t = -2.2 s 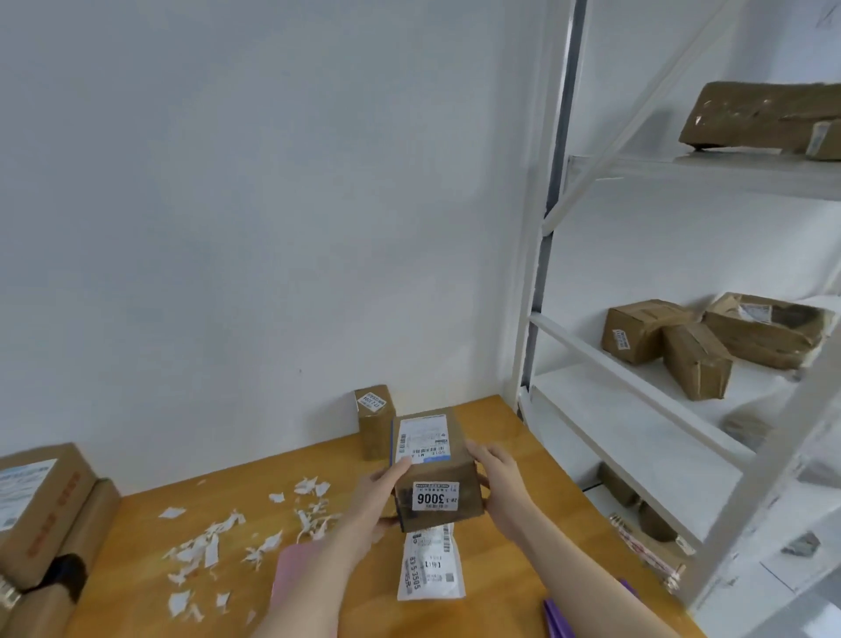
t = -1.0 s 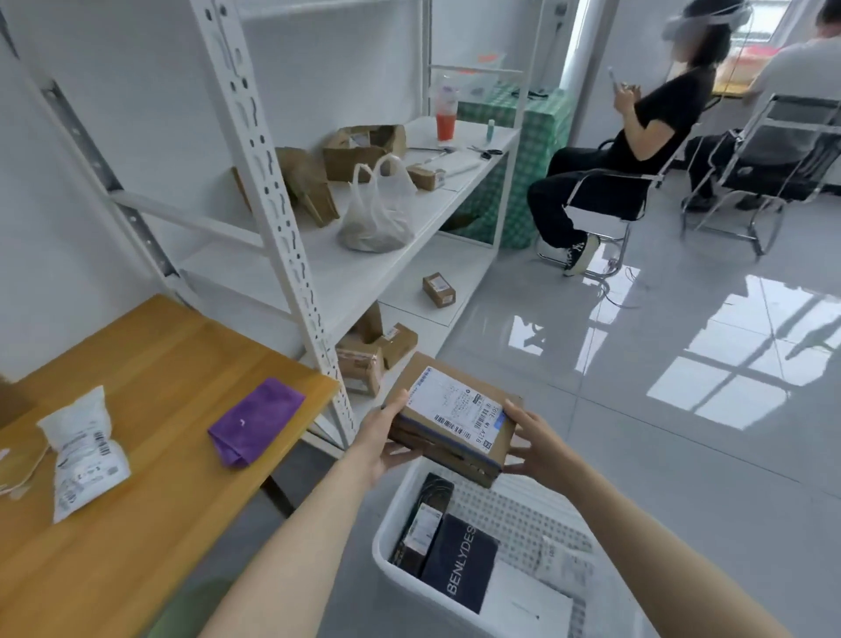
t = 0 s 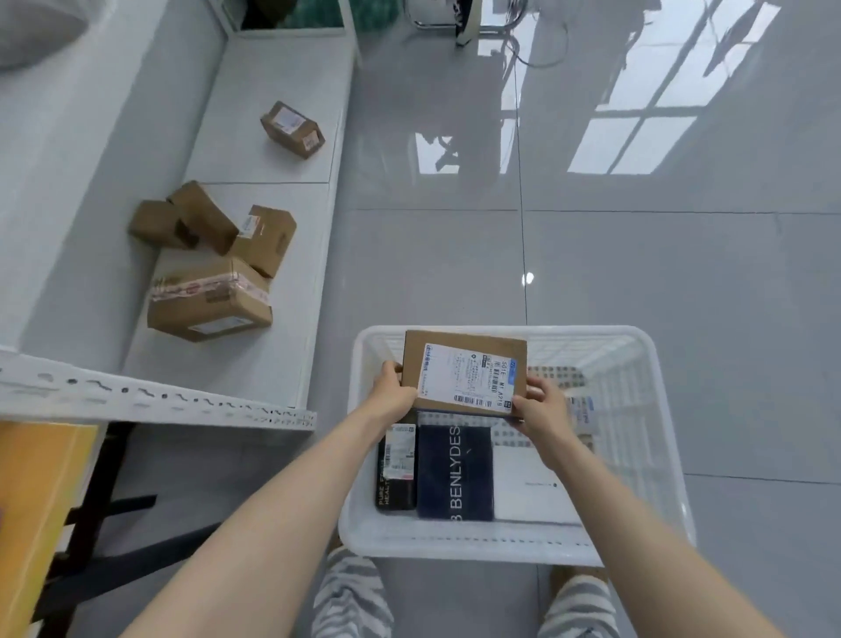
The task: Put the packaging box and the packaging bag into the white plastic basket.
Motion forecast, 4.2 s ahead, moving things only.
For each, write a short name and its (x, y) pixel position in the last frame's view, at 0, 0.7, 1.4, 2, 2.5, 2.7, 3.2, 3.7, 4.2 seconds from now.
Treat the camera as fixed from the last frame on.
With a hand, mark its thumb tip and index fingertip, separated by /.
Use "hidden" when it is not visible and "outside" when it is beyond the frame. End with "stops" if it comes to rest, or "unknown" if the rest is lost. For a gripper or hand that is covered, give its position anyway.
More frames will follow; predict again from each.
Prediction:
cardboard box with blue-and-white label: (464, 374) (454, 388) (454, 403) stops
left hand: (413, 391)/(406, 366) (432, 406)/(415, 389) (436, 412)/(430, 407) (426, 405)/(416, 391) (414, 376)/(414, 365) (416, 366)/(412, 350) (408, 367)/(400, 349) (265, 412)/(236, 370) unknown
right hand: (514, 402)/(518, 382) (481, 407)/(484, 393) (462, 421)/(467, 416) (467, 411)/(473, 397) (497, 386)/(499, 365) (519, 377)/(517, 353) (513, 377)/(512, 358) (454, 382)/(444, 339) unknown

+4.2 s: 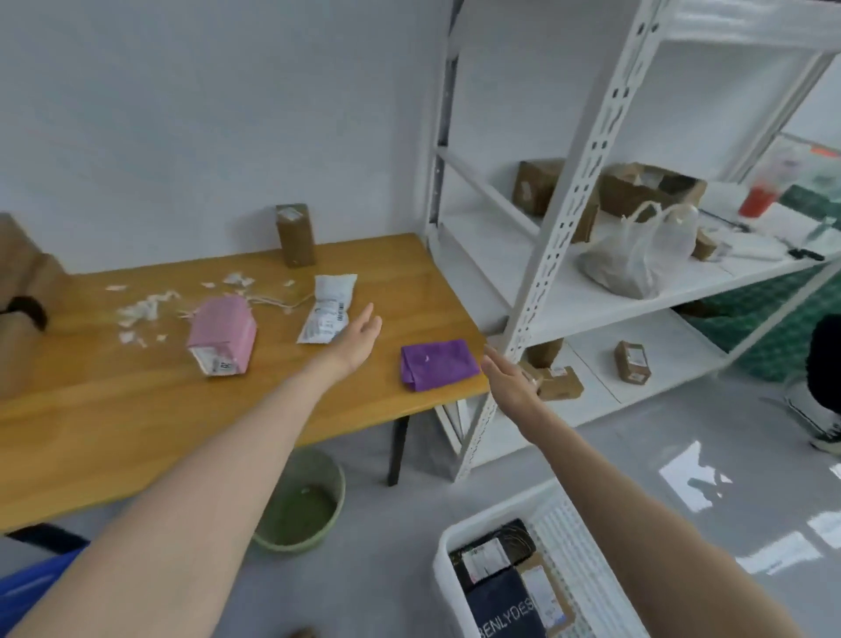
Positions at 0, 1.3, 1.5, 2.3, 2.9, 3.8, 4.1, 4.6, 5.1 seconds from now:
small cardboard box with red-marked label: (296, 234) (296, 234) (296, 234) (277, 223) (177, 258) outside outside outside outside
left hand: (381, 316)/(373, 304) (252, 215)/(243, 209) (272, 213)/(266, 203) (257, 221)/(271, 201) (126, 258)/(132, 266) outside outside outside outside
right hand: (482, 353)/(481, 342) (307, 231)/(303, 216) (312, 232)/(304, 212) (272, 197)/(300, 212) (190, 231)/(186, 241) outside/(0, 509) outside outside outside

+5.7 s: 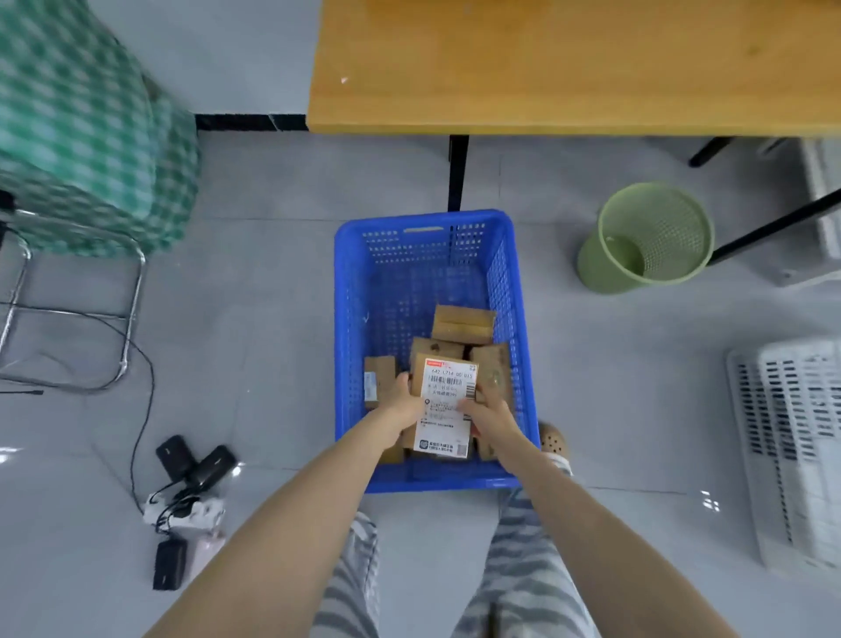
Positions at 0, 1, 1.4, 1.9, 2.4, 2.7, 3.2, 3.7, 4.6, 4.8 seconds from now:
small cardboard box with red-marked label: (442, 405) (454, 427) (455, 424) (453, 438) (453, 438) (453, 438) (453, 438) hidden hidden hidden
left hand: (420, 404)/(419, 381) (453, 445)/(442, 425) (449, 438)/(441, 429) (432, 387)/(415, 358) (569, 295)/(541, 221) (723, 324)/(762, 197) outside outside outside outside
right hand: (457, 404)/(459, 386) (462, 438)/(472, 418) (456, 445)/(460, 417) (460, 403)/(462, 363) (625, 275)/(629, 200) outside outside outside outside outside

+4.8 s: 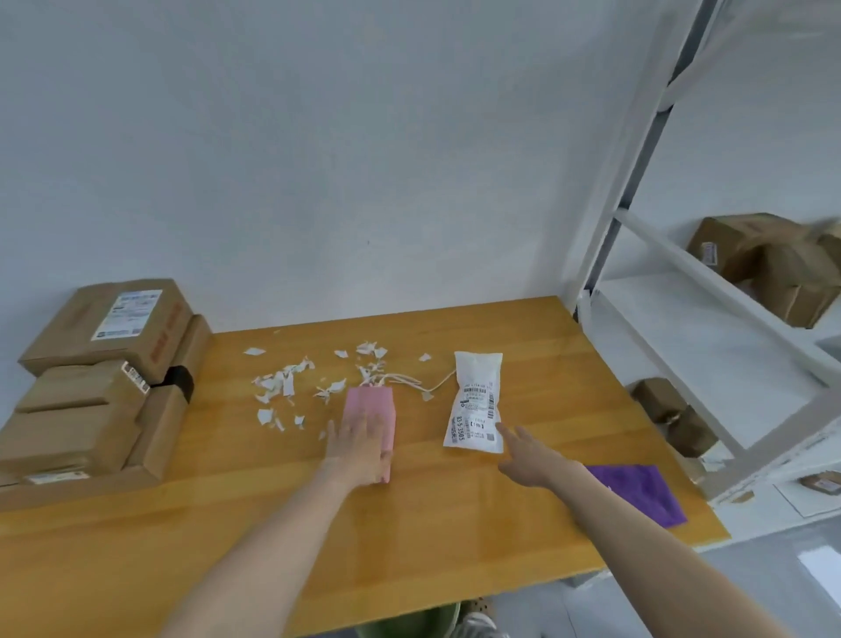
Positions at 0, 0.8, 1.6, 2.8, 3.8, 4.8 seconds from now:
pink Mooekiss box: (371, 424) (374, 439) (369, 429) (368, 438) (397, 448) (393, 450)
white plastic mailer bag: (474, 401) (471, 399) (469, 384) (483, 382) (443, 424) (448, 434)
left hand: (386, 446)/(377, 407) (393, 440)/(359, 394) (380, 454)/(343, 407) (361, 416)/(332, 400) (385, 460)/(387, 447) (343, 387)/(373, 403)
right hand: (501, 461)/(497, 418) (478, 412)/(475, 412) (444, 424)/(444, 419) (457, 415)/(459, 417) (407, 438)/(407, 479) (402, 454)/(403, 481)

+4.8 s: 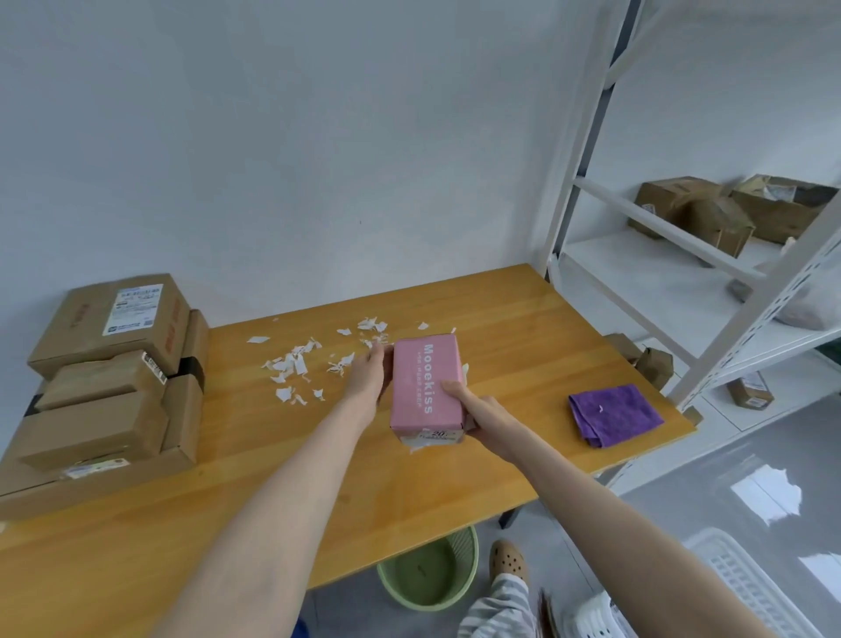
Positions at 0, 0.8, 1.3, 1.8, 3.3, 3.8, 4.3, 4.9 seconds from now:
pink Mooekiss box: (427, 388) (411, 362) (394, 361) (405, 363) outside outside outside outside
left hand: (377, 337)/(403, 350) (392, 340)/(408, 373) (389, 352)/(395, 380) (408, 365)/(403, 378) outside outside outside outside
right hand: (440, 386)/(439, 414) (422, 360)/(417, 384) (463, 359)/(463, 392) (441, 351)/(431, 376) outside outside outside outside

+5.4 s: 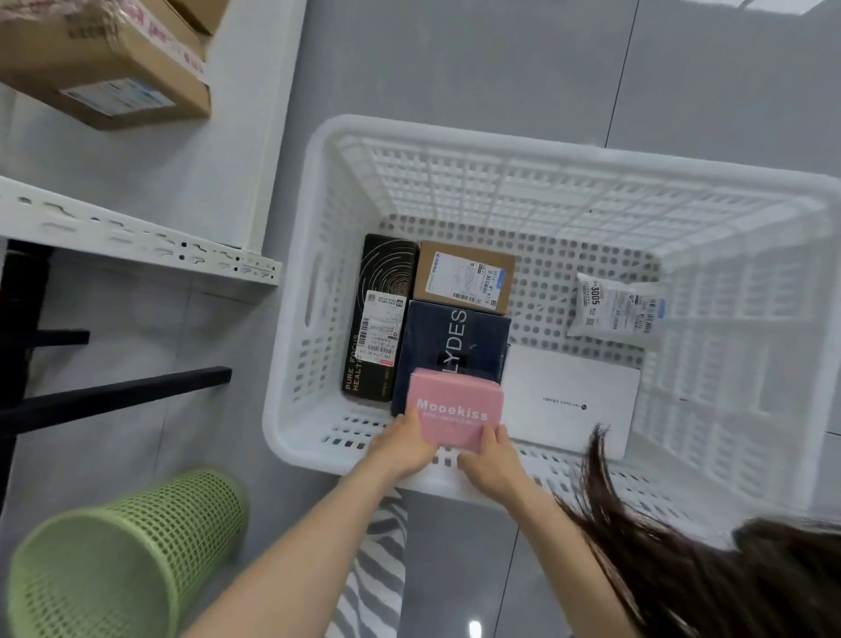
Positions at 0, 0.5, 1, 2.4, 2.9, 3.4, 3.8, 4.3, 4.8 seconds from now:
left hand: (438, 435)/(437, 423) (406, 425)/(406, 399) unknown
right hand: (460, 454)/(477, 422) (520, 427)/(529, 393) unknown

